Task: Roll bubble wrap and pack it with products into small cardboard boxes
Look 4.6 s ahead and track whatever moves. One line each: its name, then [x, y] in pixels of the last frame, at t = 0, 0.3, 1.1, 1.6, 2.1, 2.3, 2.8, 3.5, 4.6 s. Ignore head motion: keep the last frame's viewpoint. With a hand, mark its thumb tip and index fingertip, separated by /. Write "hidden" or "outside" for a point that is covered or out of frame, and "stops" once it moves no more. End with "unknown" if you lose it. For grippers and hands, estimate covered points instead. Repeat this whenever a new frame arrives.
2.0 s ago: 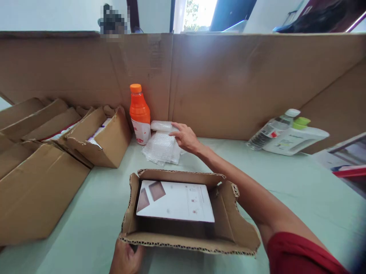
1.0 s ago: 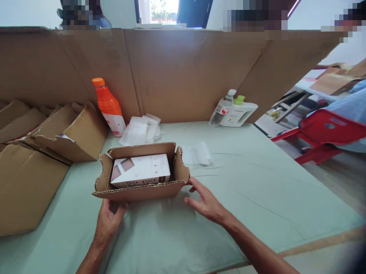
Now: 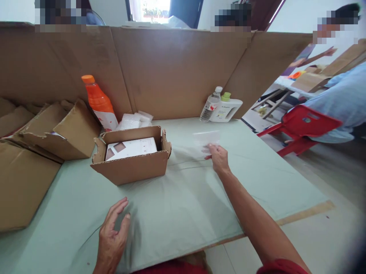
bubble wrap strip: [206, 144] [205, 176] [175, 209] [177, 234] [177, 200] [177, 200] [176, 195] [173, 198] [171, 208]
left hand: [129, 213]/[129, 203] [152, 215]/[151, 200] [153, 232]/[160, 229] [157, 261]/[164, 265] [162, 227]/[164, 226] [161, 222]/[161, 211] [160, 233]/[165, 216] [161, 217]/[163, 205] [159, 224]/[165, 207]
right hand: [206, 144]/[203, 148] [211, 168]/[208, 169] [204, 195]/[203, 185] [189, 183]/[183, 182] [193, 179]/[189, 172] [201, 212]/[197, 204] [180, 232]/[173, 227] [181, 235]/[175, 225] [179, 225]/[174, 214]

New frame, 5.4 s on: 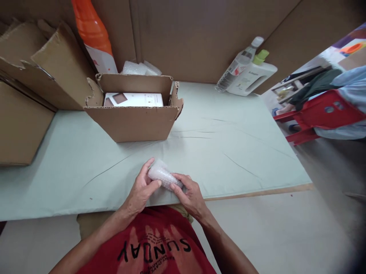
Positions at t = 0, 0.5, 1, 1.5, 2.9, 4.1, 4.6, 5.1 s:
small cardboard box with white product carton: [135, 110] [135, 110] [135, 110] [135, 110] [150, 105] [313, 109] [292, 92] [275, 78]
bubble wrap strip: [164, 176] [160, 176] [180, 81] [172, 97] [178, 95] hidden hidden hidden
left hand: [160, 179]/[154, 159] [152, 177]/[149, 160] [135, 165]/[136, 155] [137, 168]/[141, 159] [133, 127]/[126, 116] [195, 143]/[188, 127] [184, 158]/[190, 152] [186, 160]/[194, 153]
right hand: [172, 184]/[170, 175] [168, 180]/[167, 175] [187, 74]/[189, 74] [173, 86]/[173, 89] [175, 128]/[177, 117] [260, 140]/[297, 131] unknown

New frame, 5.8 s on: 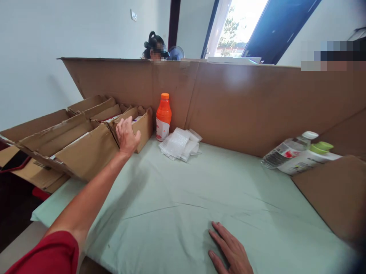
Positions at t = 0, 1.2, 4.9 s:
small cardboard box with purple-white packs: [137, 128] [140, 181] hidden
left hand: [137, 133]/[133, 119] [122, 194]/[115, 183] unknown
right hand: [211, 250]/[208, 229] [170, 208]/[169, 192] [221, 211]/[219, 195]

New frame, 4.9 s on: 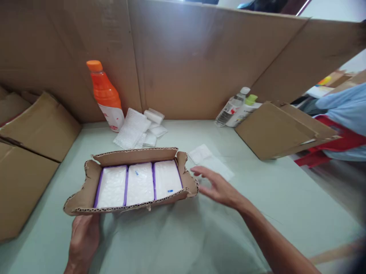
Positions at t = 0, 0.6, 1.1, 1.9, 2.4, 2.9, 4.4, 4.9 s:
bubble wrap sheet: [210, 163] [210, 163] [210, 163] [201, 166] [173, 233] [152, 211] [157, 217] [156, 226]
right hand: [196, 182]/[191, 168] [170, 172]/[170, 160] [190, 172]/[187, 159] [218, 181]/[210, 178] [218, 253]/[202, 264] [187, 223]/[176, 213] [190, 216]/[185, 194] [191, 235]/[182, 225]

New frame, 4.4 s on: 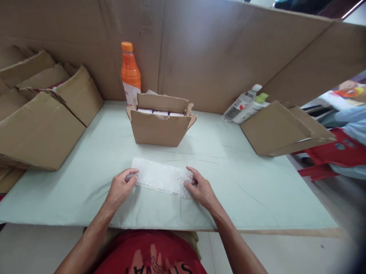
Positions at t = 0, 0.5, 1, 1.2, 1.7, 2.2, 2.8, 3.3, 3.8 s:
small cardboard box with purple-white packs: [161, 121] [161, 121] [161, 121] [161, 121] [161, 121] [161, 121] [161, 121] [171, 123] [176, 152]
bubble wrap sheet: [162, 177] [160, 183] [172, 124] [165, 99] [165, 109] stops
left hand: [138, 176]/[139, 172] [136, 182]/[139, 180] [131, 131]/[136, 125] [136, 102]/[139, 105] [142, 113]/[137, 113] [149, 98]/[150, 102] [137, 96]/[140, 93] [153, 128]/[149, 119] [152, 158]/[147, 154]
right hand: [187, 183]/[186, 168] [186, 195]/[180, 188] [205, 137]/[199, 130] [194, 105]/[189, 105] [187, 113]/[184, 116] [184, 107]/[184, 110] [198, 107]/[194, 111] [191, 138]/[193, 127] [199, 173]/[214, 151]

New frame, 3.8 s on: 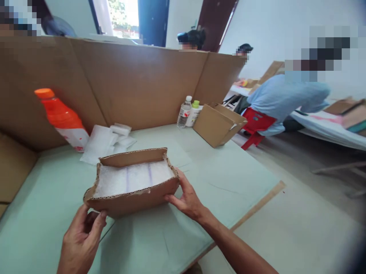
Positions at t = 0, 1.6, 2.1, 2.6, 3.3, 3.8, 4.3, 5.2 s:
small cardboard box with purple-white packs: [134, 185] [265, 153] [222, 153] stops
small cardboard box with white product carton: [14, 167] [14, 167] [14, 167] outside outside [56, 235] [84, 191] [93, 186]
left hand: [107, 208]/[102, 203] [169, 210]/[171, 204] [166, 224]/[172, 212] outside outside outside [67, 227]/[56, 219] [74, 221]/[68, 214]
right hand: [167, 195]/[171, 167] [258, 168]/[284, 161] unknown

